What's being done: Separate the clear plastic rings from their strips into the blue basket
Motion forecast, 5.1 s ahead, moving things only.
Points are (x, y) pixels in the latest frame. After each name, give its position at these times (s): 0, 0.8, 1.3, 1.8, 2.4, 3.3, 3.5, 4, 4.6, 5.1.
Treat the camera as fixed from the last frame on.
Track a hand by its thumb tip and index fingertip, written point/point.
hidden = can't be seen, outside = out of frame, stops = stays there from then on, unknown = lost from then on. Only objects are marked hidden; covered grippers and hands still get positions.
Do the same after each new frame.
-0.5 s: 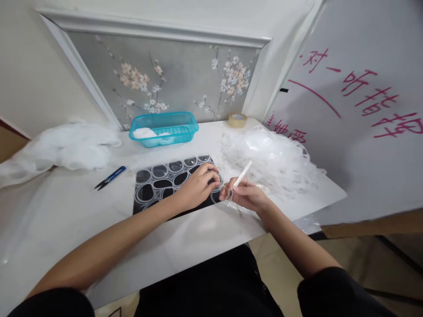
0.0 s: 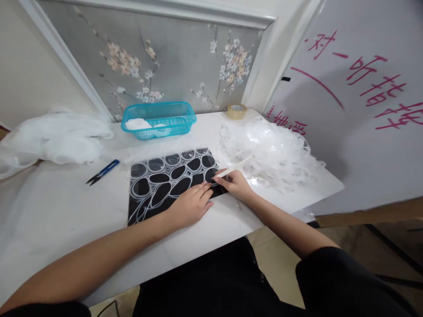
flat white stick tool with dark tip: (233, 168) (229, 175) (229, 174) (250, 137) (271, 54) hidden hidden hidden hidden (228, 68)
bunch of clear plastic rings: hidden hidden hidden hidden hidden (133, 117) hidden hidden hidden (170, 120)
left hand: (214, 204)/(213, 192) (215, 203)/(214, 192) (214, 204)/(214, 192) (211, 204)/(212, 193) (207, 202)/(209, 190) (79, 117)/(46, 37) unknown
right hand: (215, 178)/(213, 181) (216, 181)/(212, 182) (216, 181)/(212, 183) (234, 138)/(229, 141) (221, 91)/(223, 100) (169, 46)/(173, 45) unknown

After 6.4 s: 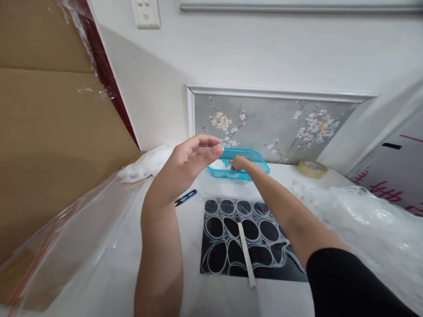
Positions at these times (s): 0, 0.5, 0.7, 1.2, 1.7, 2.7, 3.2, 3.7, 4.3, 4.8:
flat white stick tool with dark tip: (246, 253) (246, 253) (246, 253) (246, 253) (250, 272) (362, 276) (242, 229) (243, 237) (234, 228) (232, 239)
left hand: (225, 146)/(223, 146) (226, 147)/(223, 146) (227, 147)/(224, 146) (213, 144)/(212, 143) (259, 179)/(249, 167) (224, 284)/(221, 267) (227, 313)/(225, 281) (231, 316)/(224, 277) (225, 300)/(222, 269) (227, 304)/(223, 265)
right hand: (226, 162)/(230, 166) (225, 162)/(229, 165) (224, 159)/(229, 164) (226, 156)/(231, 163) (249, 259)/(238, 247) (328, 242)/(304, 246) (223, 227)/(232, 238) (227, 232)/(225, 227) (218, 233)/(220, 238) (216, 241)/(214, 244)

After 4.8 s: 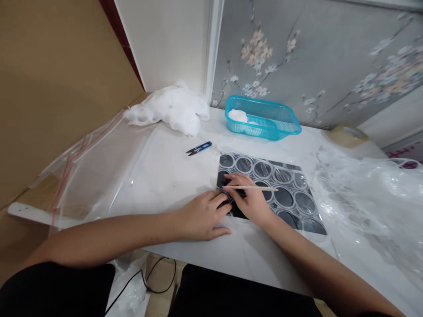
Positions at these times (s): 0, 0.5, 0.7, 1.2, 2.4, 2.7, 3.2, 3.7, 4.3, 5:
flat white stick tool with dark tip: (250, 188) (298, 152) (328, 171) (318, 196) (407, 160) (359, 209) (365, 209) (352, 207) (350, 209) outside
left hand: (231, 234)/(230, 208) (230, 237)/(229, 208) (231, 230)/(230, 205) (239, 232)/(240, 204) (235, 239)/(241, 207) (250, 241)/(254, 210) (260, 236)/(257, 209) (258, 235)/(257, 208) (259, 234)/(257, 208) (256, 238)/(256, 208)
right hand: (228, 188)/(225, 190) (264, 150)/(257, 149) (283, 159)/(277, 159) (255, 188)/(250, 194) (305, 153)/(296, 153) (273, 198)/(268, 202) (273, 197)/(270, 202) (272, 198)/(269, 201) (273, 198)/(269, 200) (333, 166)/(320, 167)

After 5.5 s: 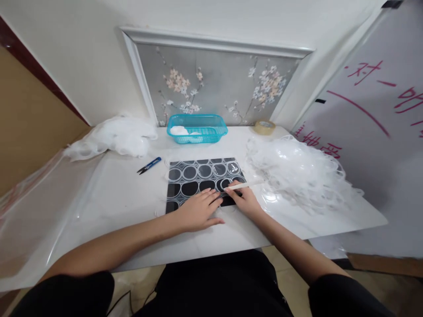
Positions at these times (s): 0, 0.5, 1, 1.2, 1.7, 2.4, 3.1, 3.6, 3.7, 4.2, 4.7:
flat white stick tool with dark tip: (242, 185) (243, 185) (242, 199) (233, 206) (270, 168) (267, 152) (264, 169) (255, 182) (257, 182) (267, 168) (331, 124)
left hand: (225, 224)/(221, 200) (223, 222)/(221, 201) (224, 222)/(224, 206) (225, 222)/(225, 205) (224, 222)/(223, 205) (221, 216)/(221, 204) (239, 223)/(234, 201) (243, 231)/(239, 209) (243, 232)/(239, 209) (243, 231)/(242, 210) (241, 228)/(241, 211)
right hand: (227, 188)/(228, 194) (227, 188)/(228, 193) (226, 195)/(221, 196) (226, 196)/(221, 196) (253, 163)/(251, 168) (266, 150)/(270, 152) (251, 172)/(250, 176) (241, 186)/(241, 191) (241, 186)/(241, 191) (255, 173)/(251, 174) (285, 129)/(287, 136)

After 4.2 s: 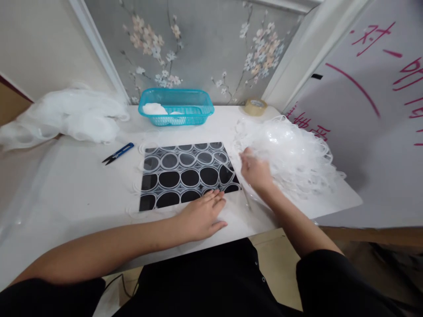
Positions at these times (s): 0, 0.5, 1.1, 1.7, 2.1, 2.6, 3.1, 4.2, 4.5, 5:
flat white stick tool with dark tip: (254, 155) (335, 101) (196, 90) (235, 88) (197, 158) (192, 177) stops
bunch of clear plastic rings: hidden hidden (188, 124) (163, 94) (121, 100) (148, 151) (144, 135) (188, 123) (186, 118) (200, 116)
left hand: (226, 225)/(226, 202) (223, 223)/(225, 204) (194, 120)/(198, 106) (148, 86)/(147, 91) (129, 94)/(135, 96) (155, 121)/(169, 125) (169, 120)/(167, 116) (179, 133)/(206, 130) (204, 133)/(219, 133) (193, 150)/(200, 148)
right hand: (241, 161)/(236, 163) (279, 108)/(281, 117) (199, 80)/(188, 88) (202, 103)/(199, 113) (188, 149)/(182, 152) (163, 165)/(137, 164) (157, 168)/(133, 140) (189, 143)/(157, 72) (200, 148)/(151, 99) (224, 111)/(195, 67)

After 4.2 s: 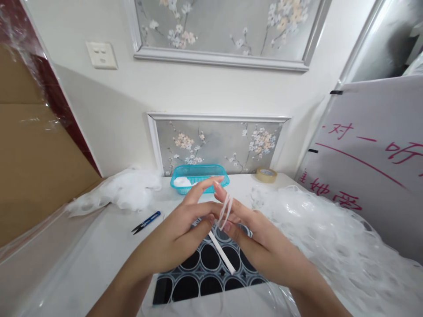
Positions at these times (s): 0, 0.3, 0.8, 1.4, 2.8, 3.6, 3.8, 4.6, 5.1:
bunch of clear plastic rings: (225, 211) (223, 207) (232, 207) (216, 210) (229, 212) (247, 208) (252, 209) (238, 213) (239, 215)
left hand: (219, 218)/(237, 216) (237, 220)/(246, 218) (228, 230)/(231, 227) (212, 213)/(223, 193) (226, 243)/(228, 244) (241, 261)/(243, 225) (243, 261)/(247, 227) (243, 240)/(229, 223) (244, 243)/(232, 227)
right hand: (225, 224)/(210, 186) (231, 227)/(205, 198) (249, 212)/(231, 189) (217, 243)/(206, 246) (237, 230)/(225, 191) (250, 199)/(252, 186) (262, 190)/(238, 177) (258, 187)/(207, 195) (255, 185)/(207, 195)

